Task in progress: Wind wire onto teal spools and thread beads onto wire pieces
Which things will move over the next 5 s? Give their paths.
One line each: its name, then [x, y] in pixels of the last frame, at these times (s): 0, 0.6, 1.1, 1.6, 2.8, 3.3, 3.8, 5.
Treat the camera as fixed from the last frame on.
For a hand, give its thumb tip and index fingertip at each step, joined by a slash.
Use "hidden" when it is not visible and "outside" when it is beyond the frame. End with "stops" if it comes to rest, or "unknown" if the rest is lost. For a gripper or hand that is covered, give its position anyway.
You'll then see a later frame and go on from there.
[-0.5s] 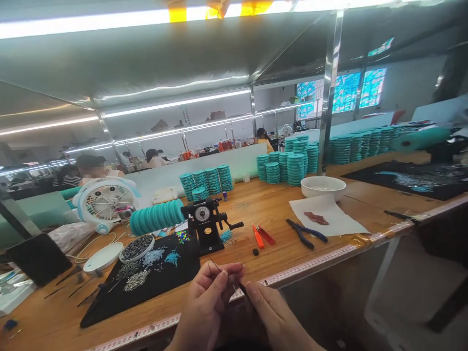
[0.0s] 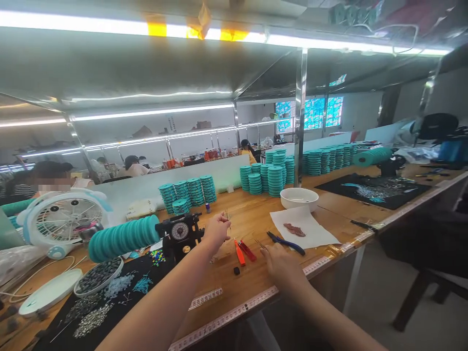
pink-handled pliers: [266, 249] hidden hidden [262, 271] stops
thin wire pieces: [226, 215] [231, 222] [225, 231] hidden hidden hidden hidden hidden
left hand: [234, 220]/[230, 223] [232, 215]/[226, 218] [219, 239]/[223, 238] outside outside unknown
right hand: [264, 248]/[261, 254] [236, 220]/[235, 221] [229, 238]/[233, 247] outside unknown

